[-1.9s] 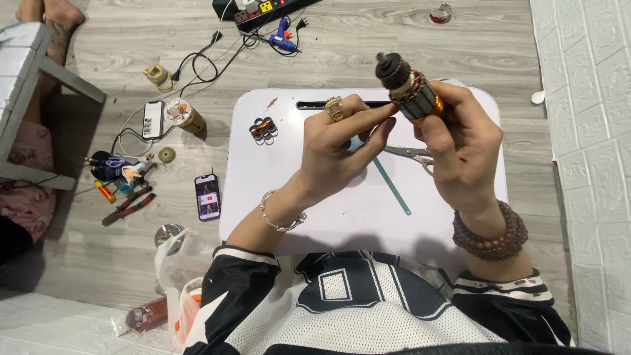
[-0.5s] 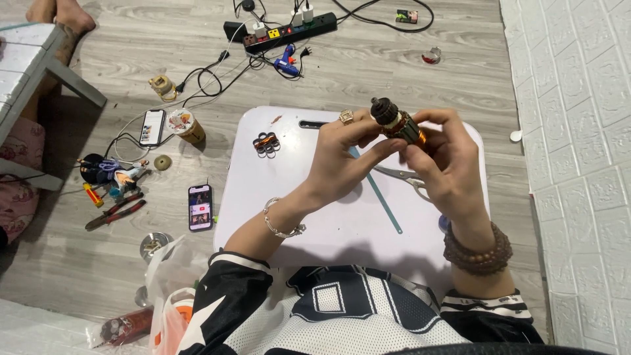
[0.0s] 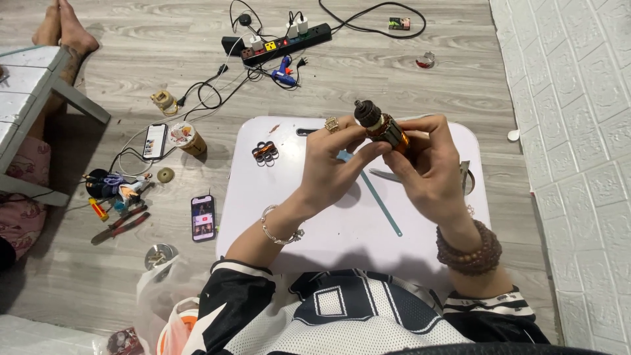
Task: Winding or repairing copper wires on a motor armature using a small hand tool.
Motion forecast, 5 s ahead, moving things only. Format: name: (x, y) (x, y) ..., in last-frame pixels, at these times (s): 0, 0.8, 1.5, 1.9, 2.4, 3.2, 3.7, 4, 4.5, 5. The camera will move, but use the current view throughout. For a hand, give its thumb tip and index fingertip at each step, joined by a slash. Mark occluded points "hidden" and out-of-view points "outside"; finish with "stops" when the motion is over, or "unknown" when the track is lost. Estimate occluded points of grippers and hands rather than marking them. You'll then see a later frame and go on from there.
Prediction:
copper-wound motor armature: (385, 130) (391, 139) (391, 138) (393, 136) (393, 137) (389, 123) (387, 128) (391, 133) (392, 140) (393, 145)
left hand: (387, 144)/(378, 144) (387, 153)/(385, 139) (387, 153)/(385, 135) (386, 151)/(385, 136) (387, 153)/(386, 138) (386, 143)/(386, 131) (385, 147)/(382, 131) (386, 151)/(385, 130) (385, 155)/(382, 136) (388, 158)/(385, 139)
right hand: (388, 152)/(400, 129) (411, 150)/(402, 130) (413, 149)/(402, 130) (397, 160)/(400, 129) (391, 164)/(400, 134) (384, 140)/(406, 127) (408, 144)/(402, 126) (408, 149)/(400, 131) (409, 155)/(396, 134) (415, 153)/(401, 136)

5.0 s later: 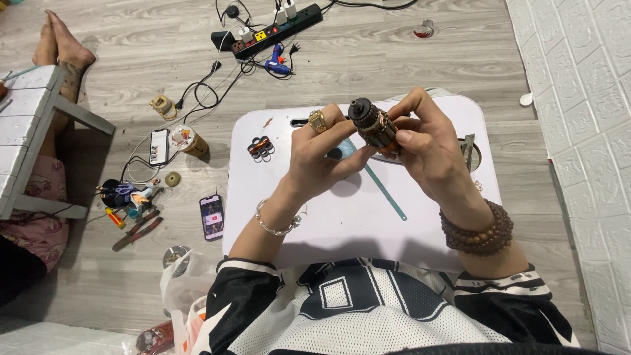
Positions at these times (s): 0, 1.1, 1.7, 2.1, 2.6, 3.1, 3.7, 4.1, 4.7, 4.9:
copper-wound motor armature: (378, 129) (394, 107) (383, 107) (378, 107) (372, 100) (368, 112) (369, 110) (371, 107) (369, 113) (376, 117)
left hand: (374, 144)/(370, 123) (372, 138)/(366, 111) (373, 140)/(364, 108) (372, 135)/(366, 105) (375, 131)/(368, 105) (374, 136)/(367, 114) (368, 131)/(366, 112) (364, 129)/(365, 113) (369, 134)/(363, 114) (372, 138)/(369, 118)
right hand: (400, 136)/(387, 119) (411, 123)/(399, 103) (394, 127)/(396, 97) (388, 125)/(404, 99) (375, 120)/(394, 105) (386, 135)/(381, 98) (375, 135)/(385, 92) (373, 128)/(391, 93) (384, 133)/(381, 99) (390, 134)/(384, 102)

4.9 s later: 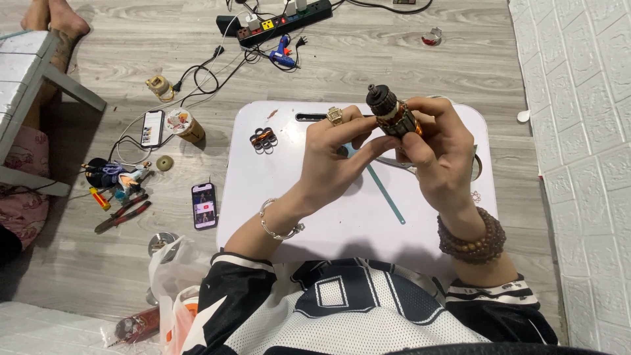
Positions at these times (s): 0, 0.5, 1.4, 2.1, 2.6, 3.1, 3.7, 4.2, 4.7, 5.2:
copper-wound motor armature: (395, 118) (399, 124) (404, 112) (407, 107) (403, 104) (397, 106) (393, 109) (399, 101) stops
left hand: (390, 139)/(389, 119) (392, 148)/(390, 124) (387, 132)/(391, 117) (383, 125)/(388, 121) (381, 125)/(383, 121) (384, 128)/(384, 119) (385, 129)/(381, 113) (379, 124)/(382, 116) stops
right hand: (409, 137)/(404, 104) (426, 138)/(410, 114) (419, 132)/(413, 100) (421, 128)/(416, 96) (403, 124)/(424, 94) (391, 122)/(413, 104) (398, 135)/(399, 102) (398, 124)/(411, 90) (395, 122)/(418, 100) (397, 120)/(419, 106)

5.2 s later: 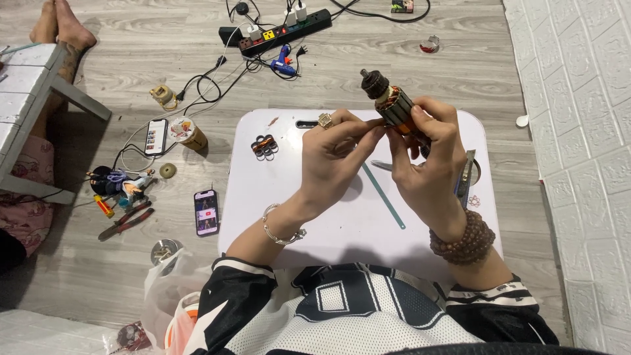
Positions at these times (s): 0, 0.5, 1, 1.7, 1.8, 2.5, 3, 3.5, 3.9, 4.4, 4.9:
copper-wound motor armature: (394, 106) (398, 111) (396, 114) (398, 119) (398, 119) (402, 108) (410, 106) (402, 109) (393, 116) (396, 128) (389, 131)
left hand: (378, 131)/(382, 123) (378, 132)/(381, 122) (378, 131)/(380, 122) (382, 140)/(383, 135) (384, 143)/(383, 136) (383, 149)/(383, 143) (385, 159)/(385, 156) (383, 156)/(385, 153) (380, 153)/(382, 150) (383, 158)/(384, 151) (382, 159)/(381, 150)
right hand: (393, 126)/(413, 112) (391, 127)/(423, 98) (398, 133)/(404, 97) (393, 141)/(412, 109) (388, 140)/(412, 109) (404, 130)/(393, 107) (427, 126)/(393, 102) (411, 128)/(388, 110) (391, 138)/(391, 107) (384, 151)/(413, 124) (404, 161)/(406, 123)

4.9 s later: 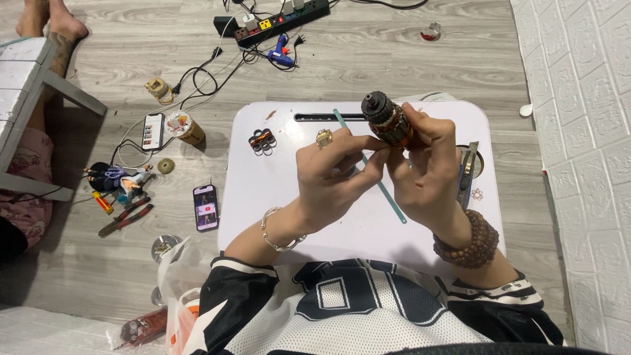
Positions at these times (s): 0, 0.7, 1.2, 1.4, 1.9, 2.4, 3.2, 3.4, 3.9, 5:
copper-wound motor armature: (390, 124) (396, 122) (402, 121) (402, 120) (400, 121) (396, 117) (388, 111) (387, 110) (388, 106) (393, 110)
left hand: (383, 154)/(382, 145) (377, 146)/(378, 137) (381, 142)/(383, 135) (381, 144)/(382, 135) (377, 144)/(380, 135) (381, 149)/(383, 140) (383, 141)/(380, 135) (383, 140)/(384, 133) (377, 137)/(377, 130) (379, 137)/(380, 130)
right hand: (406, 156)/(409, 116) (391, 148)/(417, 124) (383, 142)/(406, 100) (397, 142)/(400, 100) (391, 141)/(407, 106) (389, 143)/(401, 108) (379, 139)/(407, 119) (384, 133)/(405, 110) (390, 133)/(410, 110) (383, 127)/(408, 93)

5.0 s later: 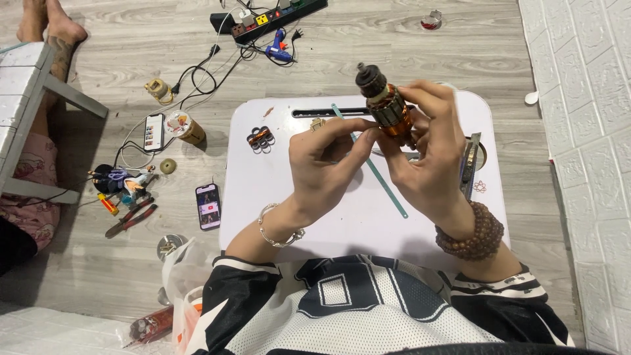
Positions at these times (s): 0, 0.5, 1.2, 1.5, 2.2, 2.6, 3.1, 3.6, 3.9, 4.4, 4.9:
copper-wound motor armature: (386, 105) (387, 100) (385, 101) (393, 105) (381, 101) (382, 100) (381, 102) (364, 102) (362, 102) (368, 123) (358, 152)
left hand: (373, 133)/(374, 126) (372, 129)/(373, 122) (371, 130)/(372, 121) (380, 129)/(381, 120) (375, 126)/(376, 118) (373, 128)/(374, 119) (374, 130)/(374, 122) (384, 129)/(385, 122) (381, 127)/(380, 118) (357, 120)/(361, 116) (357, 119)/(355, 120)
right hand: (377, 123)/(400, 87) (388, 127)/(399, 80) (377, 123)/(397, 83) (377, 128)/(412, 102) (384, 127)/(397, 106) (388, 126)/(403, 100) (378, 123)/(405, 87) (367, 121)/(382, 92) (372, 121)/(382, 94) (366, 124)/(360, 107) (376, 154)/(369, 134)

